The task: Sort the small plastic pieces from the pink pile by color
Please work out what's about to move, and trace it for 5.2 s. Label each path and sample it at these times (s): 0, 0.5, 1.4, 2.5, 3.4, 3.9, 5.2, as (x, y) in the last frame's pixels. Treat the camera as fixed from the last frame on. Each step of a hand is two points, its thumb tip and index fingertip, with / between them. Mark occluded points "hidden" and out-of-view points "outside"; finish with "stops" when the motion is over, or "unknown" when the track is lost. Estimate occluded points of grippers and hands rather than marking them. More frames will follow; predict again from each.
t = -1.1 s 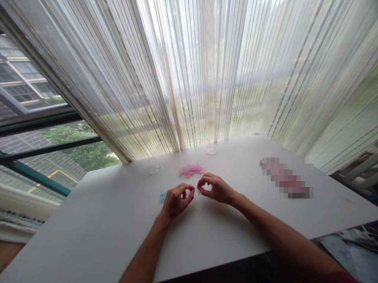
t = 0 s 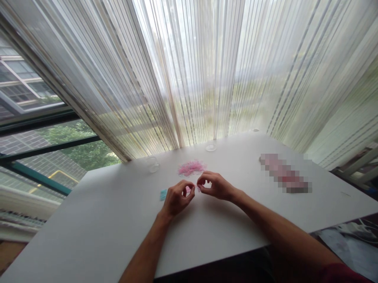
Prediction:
pink plastic clip: (196, 186) (196, 185) (185, 185) (199, 184) (171, 190) (176, 192) (187, 198)
left hand: (193, 189)/(194, 190) (193, 188)/(194, 187) (183, 188)/(185, 187) (198, 185)/(199, 184) (171, 191)/(171, 190) (176, 192)/(176, 191) (184, 198)/(184, 196)
right hand: (200, 187)/(199, 188) (199, 187)/(198, 188) (200, 181)/(199, 183) (211, 165)/(209, 166) stops

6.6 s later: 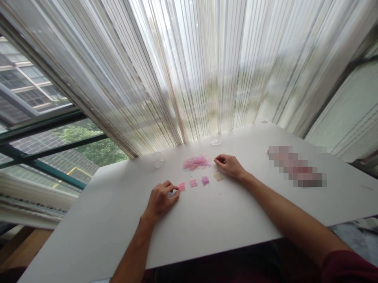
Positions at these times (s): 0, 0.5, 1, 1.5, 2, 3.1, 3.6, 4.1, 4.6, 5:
teal plastic clip: hidden hidden hidden hidden hidden (194, 156) (203, 169) (199, 174) (185, 176) (168, 193)
left hand: (177, 191)/(178, 190) (181, 190)/(181, 188) (194, 163)/(194, 158) (194, 159)/(192, 160) (204, 160)/(204, 161) (195, 159)/(194, 159) (204, 172)/(202, 170) (198, 176)/(198, 175) (184, 179)/(184, 179) (166, 194)/(167, 193)
right hand: (215, 161)/(214, 163) (215, 161)/(214, 163) (214, 162)/(213, 163) (214, 162)/(212, 163) (209, 163)/(207, 158) (213, 162)/(212, 162) (204, 169)/(203, 169) (201, 175)/(200, 175) (203, 174)/(203, 176) (208, 169)/(207, 172)

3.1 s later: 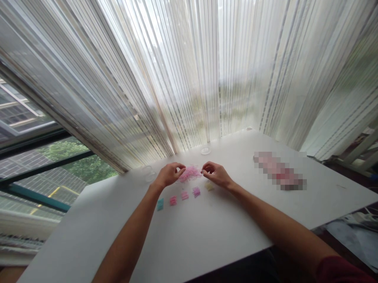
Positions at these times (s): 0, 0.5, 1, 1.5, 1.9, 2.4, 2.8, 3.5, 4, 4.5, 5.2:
teal plastic clip: (185, 167) (193, 180) (190, 186) (175, 190) (159, 208) (161, 209) hidden hidden hidden hidden hidden
left hand: (186, 170)/(186, 170) (195, 184)/(193, 182) (189, 188)/(189, 187) (174, 192)/(175, 192) (157, 211)/(158, 209) (158, 212)/(159, 209) (160, 200)/(162, 200) (178, 178)/(179, 178) (189, 181)/(191, 183) (196, 175)/(198, 171) (197, 173)/(198, 173)
right hand: (203, 172)/(203, 172) (195, 180)/(194, 180) (191, 188)/(191, 187) (193, 186)/(194, 188) (198, 181)/(198, 183) (199, 180)/(199, 183) (203, 172)/(203, 174) (204, 172)/(202, 173) (203, 176)/(202, 175) (203, 173)/(202, 174) (203, 171)/(202, 172)

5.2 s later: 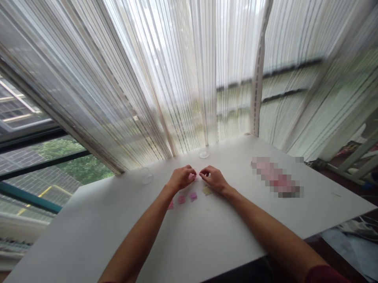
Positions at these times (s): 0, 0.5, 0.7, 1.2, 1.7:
light pink plastic clip: (196, 175) (192, 176) (190, 181) (184, 197) (183, 198)
left hand: (195, 177)/(196, 176) (190, 177)/(191, 177) (187, 184)/(189, 183) (182, 200)/(185, 200) (180, 201)/(182, 199)
right hand: (201, 174)/(200, 176) (199, 176)/(198, 176) (194, 184)/(192, 180) (188, 198)/(187, 199) (188, 198)/(187, 200)

